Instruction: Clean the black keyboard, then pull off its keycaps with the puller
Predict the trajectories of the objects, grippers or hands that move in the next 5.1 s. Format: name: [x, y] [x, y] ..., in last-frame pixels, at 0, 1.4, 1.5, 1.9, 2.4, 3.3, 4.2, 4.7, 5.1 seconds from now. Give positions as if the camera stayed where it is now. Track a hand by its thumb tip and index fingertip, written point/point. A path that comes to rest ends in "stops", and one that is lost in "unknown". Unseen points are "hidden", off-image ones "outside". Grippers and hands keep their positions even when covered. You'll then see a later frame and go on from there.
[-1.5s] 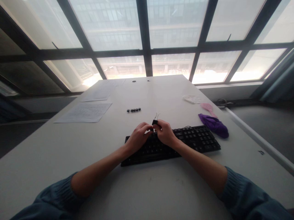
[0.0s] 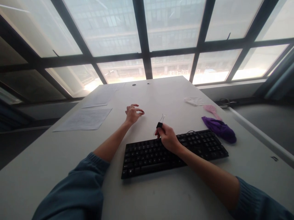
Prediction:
black binder clip puller: [160, 125] [160, 125] [160, 126] [158, 128] [157, 133] [159, 131] [159, 130] [163, 125] [163, 125]
black keycap: hidden hidden hidden hidden hidden hidden hidden [157, 137] [145, 112]
left hand: [143, 113]/[143, 111] [151, 135]/[157, 132] [152, 138]/[158, 133] [151, 139]/[158, 137] [156, 141]/[158, 141] [158, 138]/[159, 139] [157, 138]/[158, 138] [157, 137]/[158, 134] [145, 111]/[145, 110]
right hand: [158, 128]/[157, 133] [158, 129]/[158, 133] [159, 129]/[159, 134] [157, 132]/[158, 136] [158, 136]/[158, 141] [159, 133]/[162, 139] [160, 132]/[161, 137] [162, 128]/[160, 133] [162, 129]/[160, 134]

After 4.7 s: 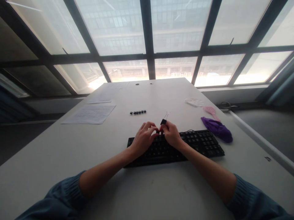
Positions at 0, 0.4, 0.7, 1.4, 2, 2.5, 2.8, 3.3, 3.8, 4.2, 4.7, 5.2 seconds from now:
black binder clip puller: [164, 122] [163, 123] [163, 122] [164, 122] [165, 124] [163, 125] [162, 127] [161, 129] [163, 127] [162, 126] [162, 126] [163, 124]
black keycap: [158, 131] [147, 109] stops
left hand: [157, 133]/[159, 130] [147, 109]/[147, 108] [148, 110]/[148, 109] unknown
right hand: [162, 125]/[161, 130] [162, 126]/[160, 130] [162, 126]/[160, 130] [162, 125]/[161, 129] [164, 127]/[163, 128] [163, 129]/[164, 131] [163, 131]/[164, 133] [163, 133]/[164, 135] [163, 130]/[164, 132] [163, 129]/[165, 132] [163, 129]/[164, 132] [164, 126]/[164, 129]

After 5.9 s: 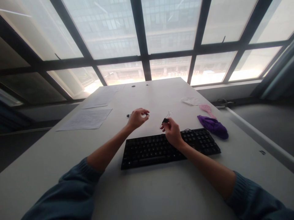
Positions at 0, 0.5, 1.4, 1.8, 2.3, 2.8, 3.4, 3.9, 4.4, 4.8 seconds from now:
black binder clip puller: [165, 121] [166, 121] [167, 121] [166, 123] [164, 125] [162, 129] [164, 126] [163, 126] [167, 122] [168, 122]
left hand: [149, 116]/[149, 113] [148, 112]/[149, 110] [148, 108]/[150, 105] [158, 134]/[165, 132] [160, 136]/[164, 134] [163, 136]/[164, 137] [162, 135]/[163, 135] [162, 134]/[162, 135] [162, 136]/[165, 130] [161, 135]/[165, 132]
right hand: [163, 123]/[163, 125] [164, 123]/[163, 126] [165, 123]/[165, 125] [165, 126]/[166, 129] [164, 128]/[164, 131] [163, 132]/[164, 135] [164, 129]/[164, 132] [164, 129]/[165, 132] [166, 125]/[166, 128] [166, 125]/[167, 127]

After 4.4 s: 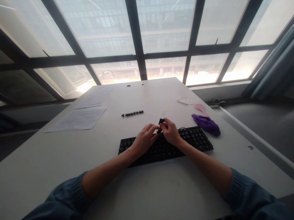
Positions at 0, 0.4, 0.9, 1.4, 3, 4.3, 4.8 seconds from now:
black binder clip puller: [162, 121] [162, 121] [163, 121] [162, 121] [162, 120] [162, 123] [160, 127]
black keycap: hidden [158, 131] [145, 114] [145, 109] [144, 111] stops
left hand: [157, 135]/[159, 129] [156, 134]/[160, 131] [146, 116]/[147, 114] [146, 110]/[147, 106] [145, 111]/[146, 105] [157, 135]/[161, 131] [161, 134]/[161, 135]
right hand: [160, 124]/[161, 127] [161, 124]/[161, 126] [161, 123]/[161, 125] [161, 124]/[161, 126] [161, 123]/[161, 126] [161, 126]/[163, 129] [162, 130]/[163, 133]

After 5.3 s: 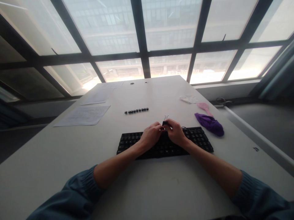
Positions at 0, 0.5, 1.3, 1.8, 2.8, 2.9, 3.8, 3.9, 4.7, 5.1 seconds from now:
black keycap: hidden hidden [157, 121] [150, 104] [149, 108] stops
left hand: [163, 130]/[164, 131] [162, 130]/[164, 127] [158, 122]/[159, 119] [150, 106]/[151, 103] [149, 110]/[151, 105] [149, 110]/[151, 105] [165, 131]/[167, 129] stops

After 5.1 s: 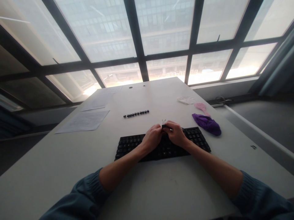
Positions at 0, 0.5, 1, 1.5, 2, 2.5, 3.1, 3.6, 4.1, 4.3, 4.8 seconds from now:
black binder clip puller: [164, 126] [167, 121] [168, 120] [170, 119] [169, 118] [169, 119] [169, 119] [174, 115] [170, 121] [169, 122] [167, 124]
black keycap: hidden hidden [166, 129] [165, 127] [151, 106] [152, 109] stops
left hand: [164, 131]/[165, 133] [164, 130]/[166, 130] [165, 132]/[165, 129] [164, 128]/[166, 125] [151, 108]/[151, 105] [150, 112]/[152, 107] [153, 110]/[152, 105] [164, 124]/[165, 122] [167, 133]/[169, 129] [167, 133]/[169, 129] [167, 133]/[168, 132]
right hand: [165, 128]/[165, 132] [167, 124]/[168, 127] [168, 123]/[168, 126] [169, 121]/[169, 124] [169, 121]/[169, 125] [168, 122]/[168, 125] [168, 121]/[168, 125] [173, 117]/[172, 120] [170, 124]/[168, 127] [169, 124]/[168, 128] [168, 127]/[168, 131]

